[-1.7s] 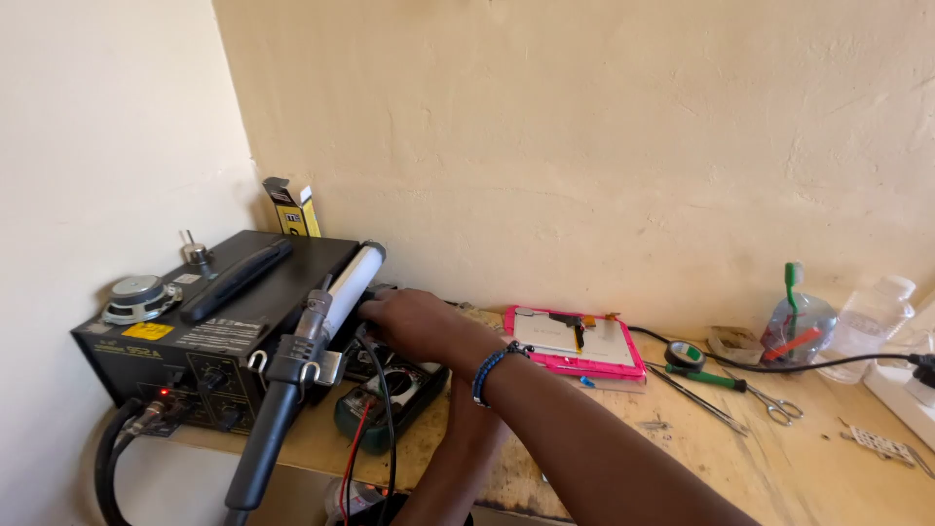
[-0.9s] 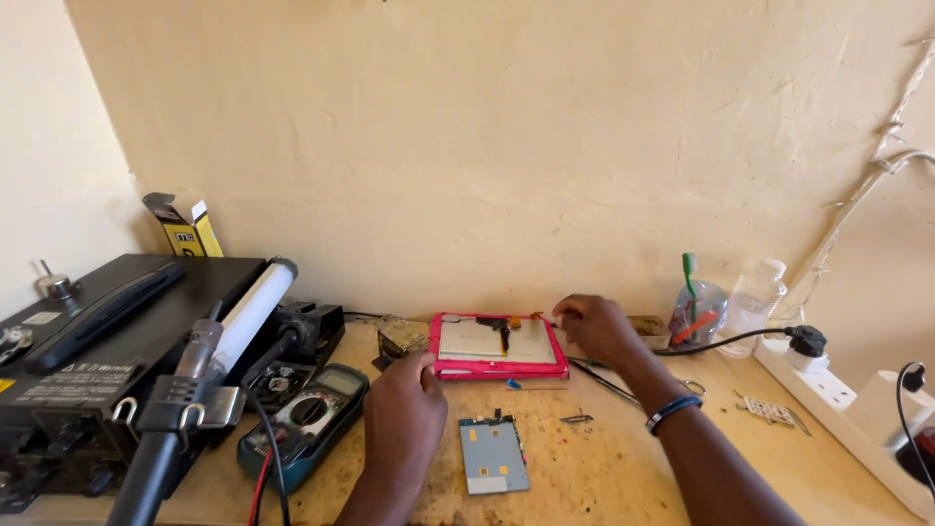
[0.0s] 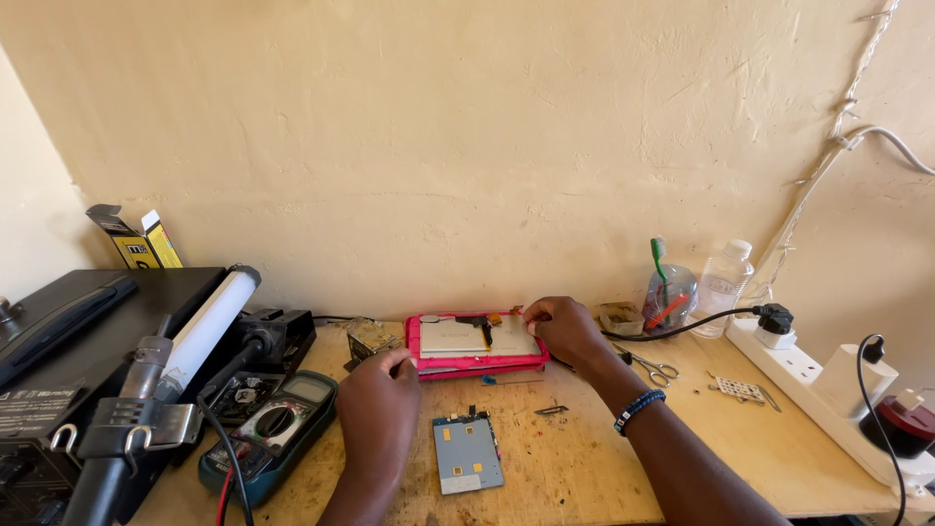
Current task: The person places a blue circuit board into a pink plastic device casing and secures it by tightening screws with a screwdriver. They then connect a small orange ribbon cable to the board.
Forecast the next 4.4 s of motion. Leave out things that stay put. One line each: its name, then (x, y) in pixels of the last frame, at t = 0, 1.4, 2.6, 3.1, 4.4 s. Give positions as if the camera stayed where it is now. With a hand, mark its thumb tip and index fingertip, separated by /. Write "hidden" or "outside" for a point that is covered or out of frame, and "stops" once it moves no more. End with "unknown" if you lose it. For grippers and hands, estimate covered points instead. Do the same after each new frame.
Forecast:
pink tablet casing with screen and battery: (476, 339) (513, 302) (518, 293) (525, 285) (481, 452)
blue circuit board: (467, 453) (467, 453) (472, 455) (598, 424) (614, 428)
left hand: (405, 365)/(404, 348) (475, 377)/(460, 346) (492, 502)/(475, 433) (624, 465)/(598, 407) (423, 400)/(428, 409)
right hand: (537, 326)/(522, 325) (560, 284)/(555, 281) (564, 269)/(558, 262) (573, 264)/(561, 257) (511, 387)/(516, 389)

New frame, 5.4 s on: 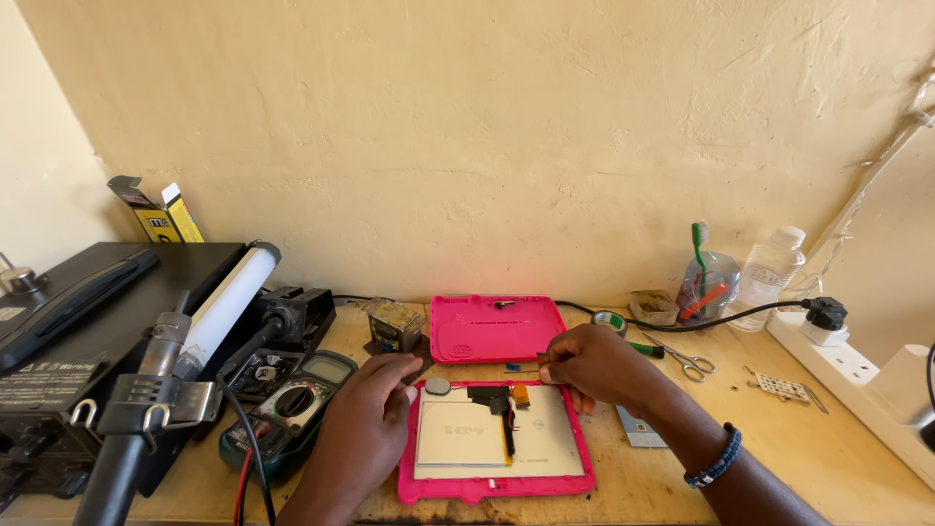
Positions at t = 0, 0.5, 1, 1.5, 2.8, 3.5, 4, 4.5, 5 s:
blue circuit board: (640, 428) (640, 428) (640, 428) (640, 428) (576, 335) (547, 376) (535, 443) (545, 442) (542, 437)
left hand: (401, 391)/(419, 359) (439, 386)/(435, 368) (460, 397)/(456, 375) (456, 403)/(456, 387) (452, 400)/(455, 387) (481, 400)/(499, 399) (468, 389)/(495, 397) (468, 394)/(496, 400) (469, 391)/(504, 385)
right hand: (540, 375)/(571, 384) (548, 365)/(553, 374) (549, 360)/(545, 364) (628, 397)/(610, 367) (566, 314)/(557, 307) (529, 345)/(525, 333) (529, 432)/(518, 425) (575, 400)/(561, 381) (560, 480)/(531, 393)

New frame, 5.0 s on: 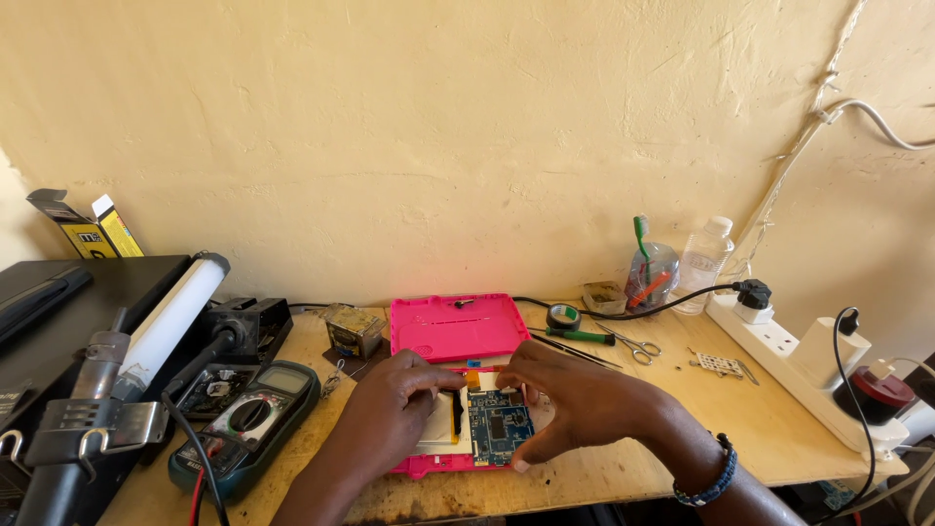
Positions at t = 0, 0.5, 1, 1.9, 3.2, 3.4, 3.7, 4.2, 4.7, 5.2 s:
left hand: (430, 390)/(464, 381) (430, 391)/(462, 377) (429, 389)/(460, 384) (428, 394)/(460, 395) (471, 431)/(466, 408) (473, 435)/(467, 410) (472, 436)/(469, 413) (472, 435)/(474, 424) stops
right hand: (518, 466)/(490, 387) (526, 441)/(512, 381) (512, 443)/(496, 388) (512, 456)/(485, 404) (506, 455)/(481, 409) (507, 458)/(482, 409) (508, 458)/(483, 409) (508, 458)/(485, 410) (517, 418)/(497, 402) (516, 422)/(499, 402)

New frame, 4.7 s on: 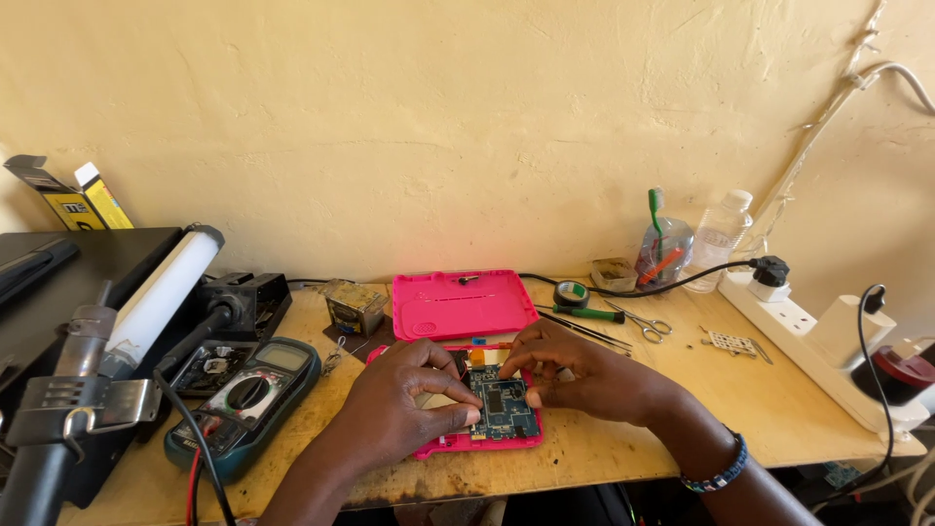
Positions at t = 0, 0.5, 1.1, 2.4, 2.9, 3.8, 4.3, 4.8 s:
green-handled screwdriver: (593, 313) (593, 313) (593, 313) (593, 313) (575, 310) (510, 261) (515, 256) (496, 265)
left hand: (476, 415)/(477, 406) (477, 417)/(478, 407) (478, 417)/(479, 408) (483, 420)/(494, 400) stops
right hand: (524, 399)/(502, 382) (523, 402)/(505, 382) (524, 405)/(504, 383) (524, 405)/(503, 385) (604, 292)/(586, 305) (516, 252)/(521, 242) (519, 251)/(523, 240) (498, 264)/(500, 254)

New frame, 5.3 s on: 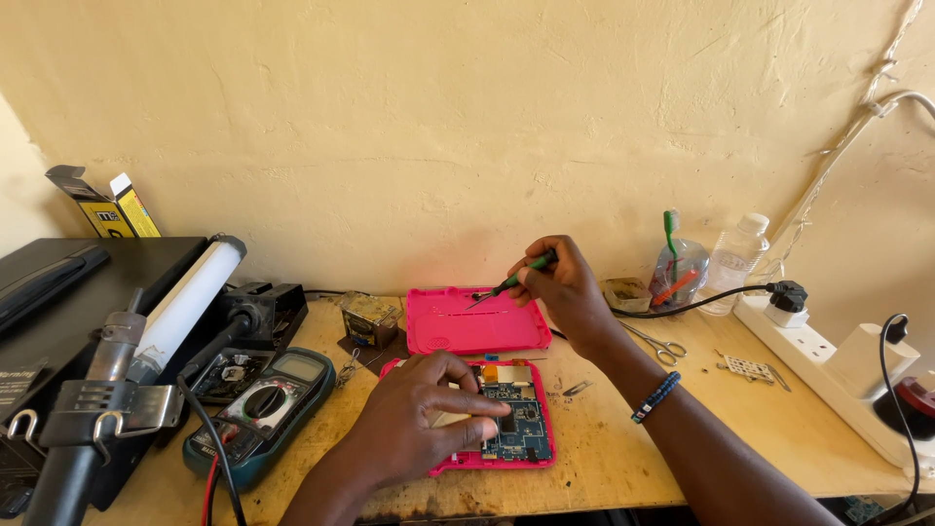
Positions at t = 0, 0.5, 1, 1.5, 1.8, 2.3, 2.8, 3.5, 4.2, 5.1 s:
green-handled screwdriver: (523, 275) (523, 286) (528, 285) (529, 283) (534, 280) (533, 276) (530, 275) (529, 273) (550, 267) (562, 335)
left hand: (491, 428)/(503, 409) (455, 324)/(465, 311) (460, 329)/(466, 329) (472, 320)/(476, 315) (467, 302)/(474, 294) (471, 301)/(475, 282) (468, 295)/(471, 276) (468, 292)/(468, 273) (467, 314)/(471, 295) (532, 464)/(544, 445)
right hand: (525, 270)/(528, 259) (532, 278)/(536, 261) (536, 279)/(540, 262) (538, 275)/(542, 261) (547, 272)/(552, 259) (551, 270)/(556, 259) (548, 271)/(556, 260) (547, 269)/(554, 261) (565, 256)/(575, 238) (549, 339)/(528, 303)

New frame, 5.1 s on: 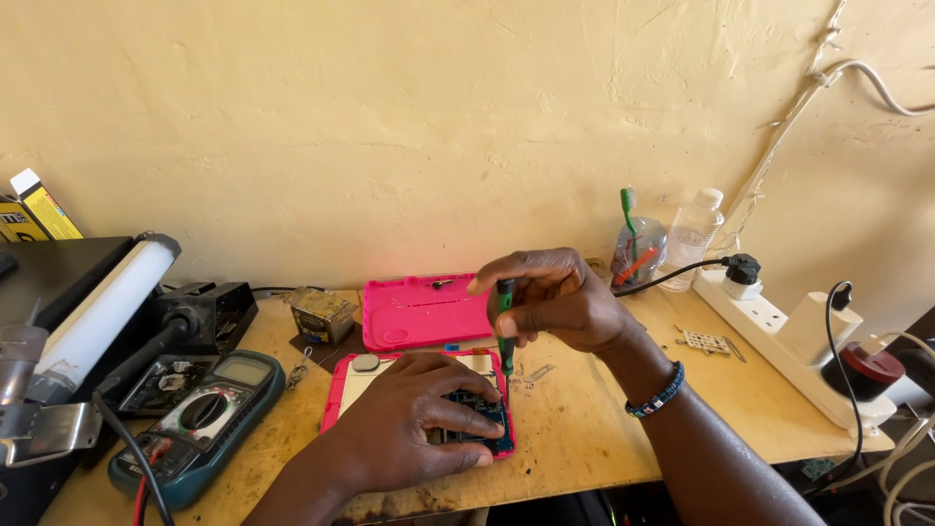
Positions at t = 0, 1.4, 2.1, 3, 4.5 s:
green-handled screwdriver: (505, 324) (505, 353) (500, 357) hidden (507, 368)
right hand: (498, 327)/(477, 291) (495, 366)/(492, 343) (492, 365)/(488, 358) (488, 354)/(517, 360) (502, 374)/(505, 377)

